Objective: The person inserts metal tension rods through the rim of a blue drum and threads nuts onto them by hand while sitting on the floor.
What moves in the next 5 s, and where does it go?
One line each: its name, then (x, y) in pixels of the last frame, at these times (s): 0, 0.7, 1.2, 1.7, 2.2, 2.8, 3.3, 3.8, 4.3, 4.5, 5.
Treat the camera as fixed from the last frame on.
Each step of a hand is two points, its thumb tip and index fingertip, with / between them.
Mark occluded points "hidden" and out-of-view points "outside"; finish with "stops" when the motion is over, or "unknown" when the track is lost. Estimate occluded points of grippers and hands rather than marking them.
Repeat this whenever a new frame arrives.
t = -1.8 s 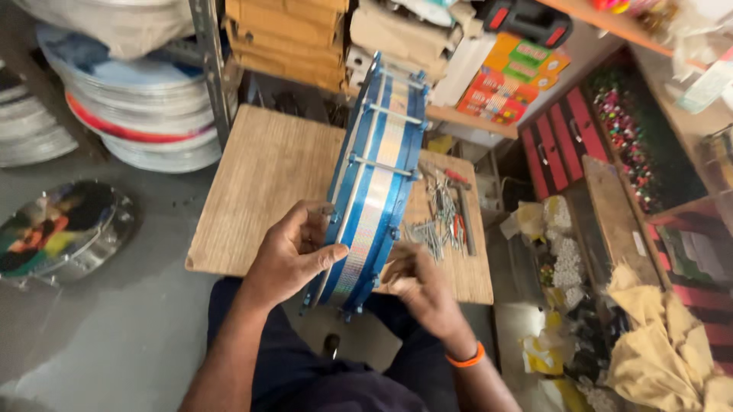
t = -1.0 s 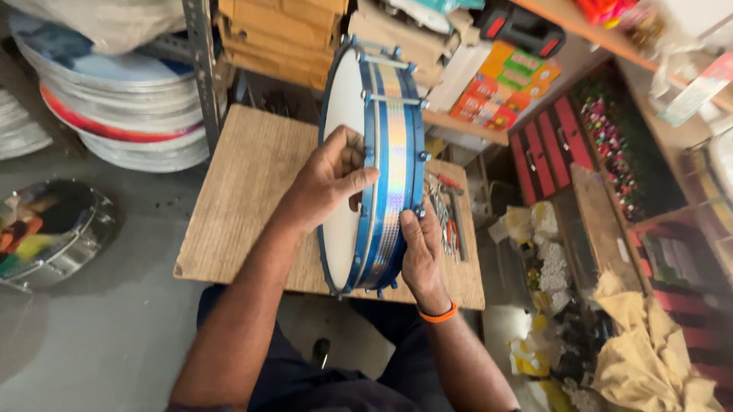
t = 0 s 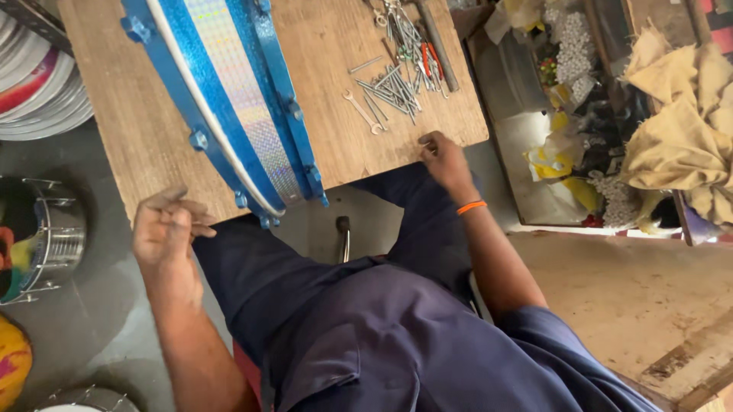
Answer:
blue drum with holographic stripe: (229, 92) (229, 92) (229, 92) (229, 92) (224, 63) (234, 63) (223, 63) (229, 71) (227, 72) (238, 64) (214, 70)
threaded metal tension rod: hidden hidden (328, 265) (27, 138) (90, 35) (136, 7) (174, 10) (199, 15) (206, 24) (242, 35) (188, 37)
left hand: (183, 211)/(180, 190) (202, 226)/(197, 215) (333, 284)/(325, 258) (61, 165)/(45, 136) (53, 73)/(35, 44) (90, 38)/outside (177, 27)/(150, 19) (201, 28)/(177, 25) (222, 28)/(201, 29) (206, 52)/outside (191, 103)/(94, 46)
right hand: (422, 148)/(421, 138) (387, 120)/(395, 117) (351, 261)/(351, 251) (337, 182)/(332, 168) (312, 185)/(304, 140) (312, 187)/(310, 145) (314, 193)/(314, 159) (316, 194)/(314, 158) (312, 199)/(306, 163) (305, 208)/(305, 178) (317, 204)/(314, 185)

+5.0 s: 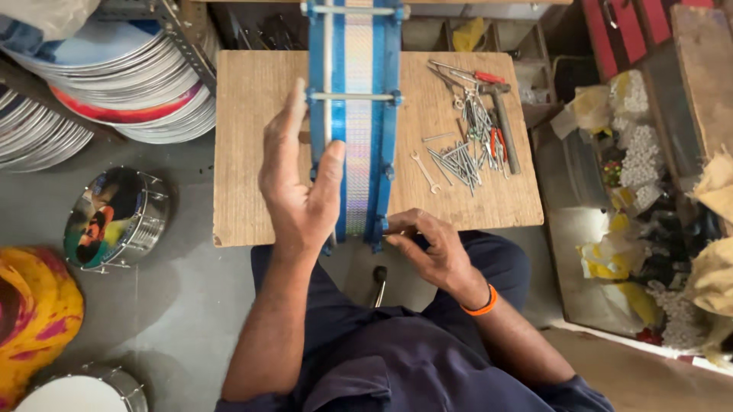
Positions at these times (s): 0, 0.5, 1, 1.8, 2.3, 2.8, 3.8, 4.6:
blue drum with holographic stripe: (355, 120) (339, 136) (337, 131) (333, 123) (314, 101) (347, 91) (339, 88) (341, 97)
threaded metal tension rod: (353, 97) hidden hidden hidden (306, 78) (347, 58) (345, 78) (346, 97)
small metal nut: hidden hidden hidden hidden hidden (461, 99) (403, 85) (397, 102)
left hand: (337, 141)/(295, 94) (317, 112)/(275, 80) unknown
right hand: (391, 239)/(393, 222) (465, 218)/(465, 208) (455, 215)/(456, 206) (473, 164)/(473, 155) (443, 130)/(441, 131) (462, 111)/(461, 100) (404, 93)/(416, 72) (398, 113)/(408, 99)

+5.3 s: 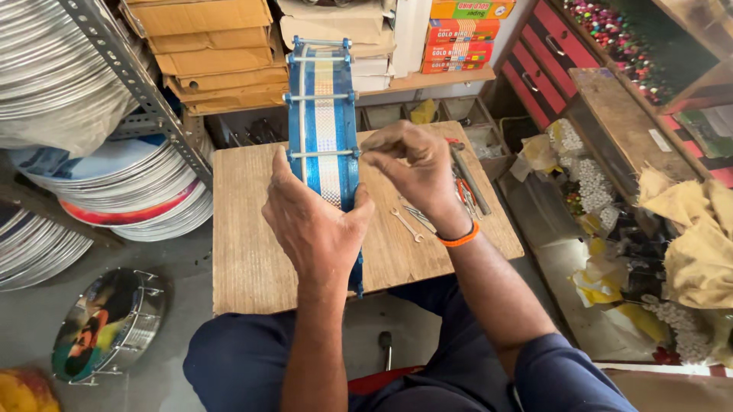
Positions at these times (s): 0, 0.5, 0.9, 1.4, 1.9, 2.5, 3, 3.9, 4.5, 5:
blue drum with holographic stripe: (325, 154) (326, 154) (324, 156) (325, 155) (320, 155) (320, 151) (321, 154) (319, 153) (319, 169) (330, 159)
threaded metal tension rod: (323, 153) (324, 154) (323, 153) (323, 154) (314, 147) (316, 142) (317, 148) (315, 148) (314, 144) (321, 102)
small metal nut: (361, 152) (359, 154) (359, 151) (361, 149) (351, 144) (355, 141) (354, 148) (353, 147) (354, 141) (361, 97)
left hand: (361, 186)/(279, 150) (363, 189)/(280, 149) (360, 187)/(280, 150) (361, 188)/(279, 150) (355, 178)/(271, 139) (353, 167)/(270, 132) (354, 171)/(275, 135) (352, 171)/(274, 134) (284, 238)/(276, 218) (314, 210)/(304, 219)
right hand: (370, 157)/(374, 145) (365, 160)/(367, 149) (366, 156)/(368, 153) (359, 154)/(366, 152) (356, 143)/(357, 140) (358, 149)/(360, 139) (357, 156)/(363, 144) (358, 154)/(361, 143) (393, 215)/(386, 209) (353, 257)/(356, 224)

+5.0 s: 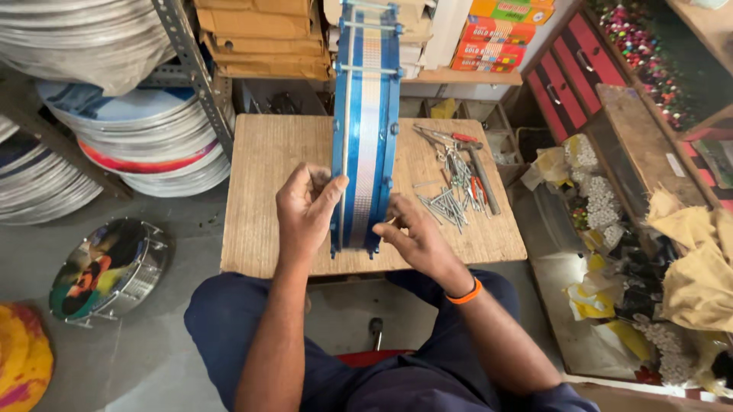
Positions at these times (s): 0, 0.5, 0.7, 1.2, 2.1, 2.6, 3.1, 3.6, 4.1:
blue drum with holographic stripe: (366, 128) (366, 120) (361, 124) (371, 125) (374, 130) (369, 143) (366, 133) (364, 146) (395, 139)
threaded metal tension rod: (366, 70) (366, 28) (358, 32) hidden hidden hidden (371, 71) (366, 126) (368, 104)
small metal nut: (402, 72) (397, 31) hidden hidden hidden hidden hidden hidden (399, 104)
left hand: (345, 177)/(333, 185) (343, 155)/(338, 146) (340, 154)/(333, 147) (353, 154)/(343, 119) (357, 138)/(352, 102) (360, 187)/(345, 163) (347, 194)/(342, 175) (345, 193)/(325, 162) (355, 183)/(334, 143)
right hand: (374, 230)/(379, 198) (389, 190)/(382, 177) (388, 186)/(380, 173) (388, 158)/(381, 142) (389, 122)/(390, 105) (381, 224)/(385, 198) (375, 231)/(387, 212) (378, 267)/(389, 243) (417, 239)/(414, 223)

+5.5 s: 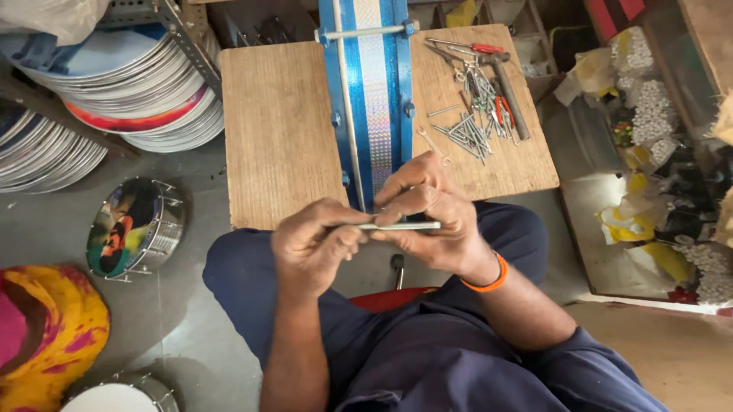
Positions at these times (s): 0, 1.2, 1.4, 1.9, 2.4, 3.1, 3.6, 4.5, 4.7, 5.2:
blue drum with holographic stripe: (370, 103) (377, 110) (373, 107) (372, 99) (370, 84) (342, 77) (332, 90) (364, 91) (362, 90) (359, 94)
threaded metal tension rod: (364, 32) (375, 29) (371, 40) (370, 38) (367, 38) (324, 25) (315, 35) (365, 38) (359, 37) outside
threaded metal tension rod: (395, 227) (334, 119) (369, 122) (379, 122) (376, 120) (326, 121) (319, 135) (362, 132) (362, 128) (360, 73)
small metal nut: (415, 26) (424, 25) (420, 34) (420, 34) (419, 32) (385, 25) (382, 39) (420, 37) (412, 36) outside
small metal nut: hidden hidden hidden hidden hidden hidden hidden hidden (456, 114) (429, 81)
left hand: (347, 228)/(354, 209) (300, 124)/(308, 107) (329, 127)/(330, 98) (380, 128)/(378, 115) (378, 129)/(360, 95) (332, 148)/(286, 116) (325, 159)/(265, 119) (350, 156)/(304, 119) (347, 154)/(302, 113) (348, 110)/(304, 61)
right hand: (376, 230)/(389, 206) (400, 178)/(402, 148) (397, 181)/(399, 152) (397, 185)/(401, 156) (398, 182)/(406, 159) (365, 191)/(374, 166) (476, 144)/(475, 136) (453, 122)/(455, 120) (451, 114)/(457, 111) (437, 83)/(444, 65)

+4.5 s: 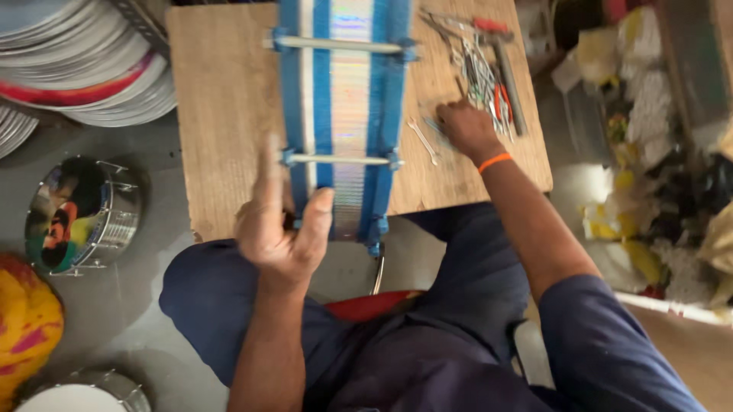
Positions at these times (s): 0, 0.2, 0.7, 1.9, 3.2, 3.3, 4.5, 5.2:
blue drum with holographic stripe: (341, 114) (343, 113) (339, 118) (334, 99) (334, 97) (330, 97) (339, 99) (344, 93)
threaded metal tension rod: (341, 46) (338, 44) outside outside outside outside (338, 5) (341, 1)
threaded metal tension rod: (339, 159) (339, 157) (335, 92) (334, 114) (335, 116) (331, 116) (340, 122) (343, 125)
small metal nut: (415, 50) (411, 48) outside outside outside outside (415, 10) (421, 9)
small metal nut: hidden (444, 113) (423, 100) (405, 109) (402, 116) (397, 115) (406, 125) (410, 125)
left hand: (324, 188)/(264, 144) (321, 186)/(260, 140) (320, 136)/(258, 77) (320, 156)/(256, 94) (320, 157)/(259, 95) (319, 157)/(258, 96) (323, 162)/(266, 101) (324, 164)/(266, 102)
right hand: (439, 118)/(442, 116) (438, 112)/(445, 109) (433, 102)/(442, 81) (404, 120)/(410, 98) (404, 125)/(410, 107) (405, 130)/(409, 108) (411, 133)/(412, 110) (411, 137)/(421, 117)

